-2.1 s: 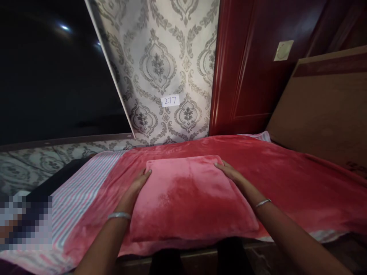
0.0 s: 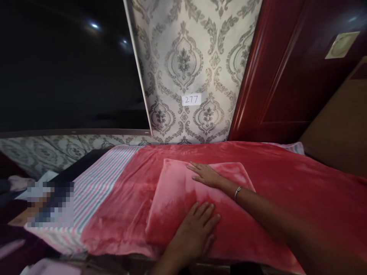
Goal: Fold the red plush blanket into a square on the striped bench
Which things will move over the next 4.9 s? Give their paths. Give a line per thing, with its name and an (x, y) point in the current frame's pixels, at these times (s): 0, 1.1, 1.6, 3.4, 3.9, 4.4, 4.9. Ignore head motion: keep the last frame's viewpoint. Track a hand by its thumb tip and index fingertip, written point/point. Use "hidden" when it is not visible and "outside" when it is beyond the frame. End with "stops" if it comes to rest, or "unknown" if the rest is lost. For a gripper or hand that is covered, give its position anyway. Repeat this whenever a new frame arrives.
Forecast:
left hand: (214, 236)/(222, 217) (180, 232)/(187, 220) (183, 233)/(187, 222) (251, 256)/(252, 232) (246, 248)/(249, 227) (245, 242)/(249, 223) (243, 234)/(252, 223)
right hand: (192, 178)/(187, 167) (168, 179)/(163, 171) (168, 178)/(164, 171) unknown

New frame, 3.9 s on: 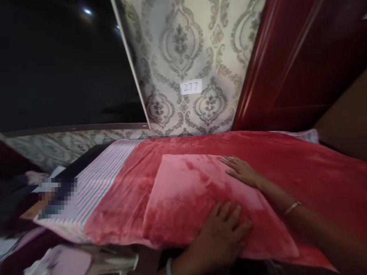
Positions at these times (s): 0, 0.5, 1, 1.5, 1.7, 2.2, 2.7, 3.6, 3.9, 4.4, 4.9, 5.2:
left hand: (247, 245)/(251, 223) (246, 238)/(251, 219) (244, 231)/(254, 220) (251, 191)/(257, 178) (247, 175)/(250, 163) (243, 165)/(240, 157) (248, 168)/(245, 157) (216, 167)/(217, 157) (216, 167)/(217, 157) (205, 168)/(207, 155) (187, 164)/(189, 156) (187, 165)/(189, 156)
right hand: (225, 171)/(219, 160) (225, 169)/(220, 157) (249, 213)/(237, 194) (248, 223)/(238, 205) (249, 224)/(239, 205) (247, 225)/(242, 204) (252, 220)/(241, 202) (218, 220)/(208, 197) (218, 219)/(207, 198) (210, 220)/(202, 198) (197, 221)/(189, 196) (197, 220)/(190, 196)

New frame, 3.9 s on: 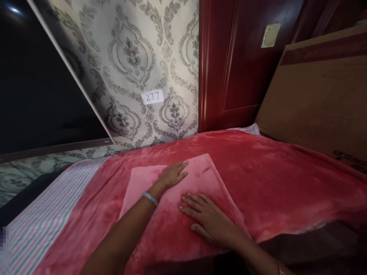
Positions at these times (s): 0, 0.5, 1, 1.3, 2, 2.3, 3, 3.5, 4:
folded red plush blanket: (177, 200) (177, 200) (177, 200) (177, 200) (177, 200) (175, 207) stops
left hand: (186, 174)/(187, 163) (176, 177)/(177, 164) (159, 177)/(161, 167) (159, 177)/(161, 167) (128, 198)/(126, 192) (135, 199)/(130, 188) unknown
right hand: (191, 228)/(179, 208) (181, 233)/(172, 211) (168, 239)/(160, 213) (168, 238)/(161, 212) (253, 204)/(243, 192) (229, 204)/(227, 189) (231, 207)/(222, 197) (244, 223)/(235, 209) (239, 220)/(231, 211)

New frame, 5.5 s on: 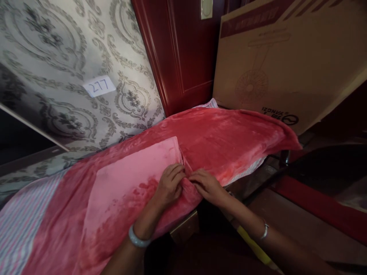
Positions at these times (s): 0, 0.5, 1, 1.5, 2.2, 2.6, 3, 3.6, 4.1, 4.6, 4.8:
left hand: (178, 181)/(188, 175) (176, 180)/(183, 177) (176, 179)/(184, 175) (176, 181)/(186, 177) (171, 160)/(175, 161) (168, 159)/(175, 155) (169, 163)/(179, 156) (168, 163)/(177, 154) (172, 163)/(181, 156) stops
right hand: (192, 182)/(185, 182) (189, 193)/(180, 185) (192, 177)/(185, 177) (180, 160)/(177, 151) (176, 158)/(173, 148) (173, 156)/(168, 150) unknown

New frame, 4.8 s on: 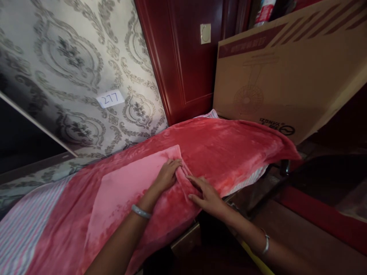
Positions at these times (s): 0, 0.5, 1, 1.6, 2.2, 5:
folded red plush blanket: (143, 199) (144, 197) (143, 198) (145, 200) (153, 200) (124, 134)
left hand: (176, 172)/(184, 166) (176, 173)/(184, 168) (175, 172)/(184, 164) (191, 178)/(189, 166) (151, 203)/(145, 188) unknown
right hand: (189, 195)/(186, 176) (190, 197)/(182, 178) (194, 191)/(192, 180) (193, 187)/(191, 171) (176, 190)/(171, 175) (171, 130)/(172, 127)

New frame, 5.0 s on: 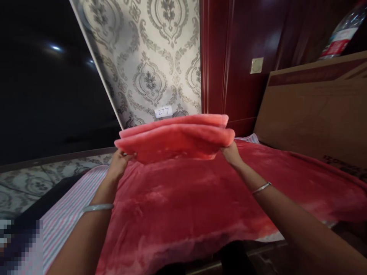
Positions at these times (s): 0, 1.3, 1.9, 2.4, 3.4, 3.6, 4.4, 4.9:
folded red plush blanket: (175, 138) (184, 192) stops
right hand: (215, 144)/(215, 140) (224, 191)/(221, 182) (197, 193)/(197, 178) (196, 193)/(196, 178) (195, 169)/(193, 162) (195, 170)/(193, 162) (176, 190)/(169, 180) (177, 173)/(175, 166)

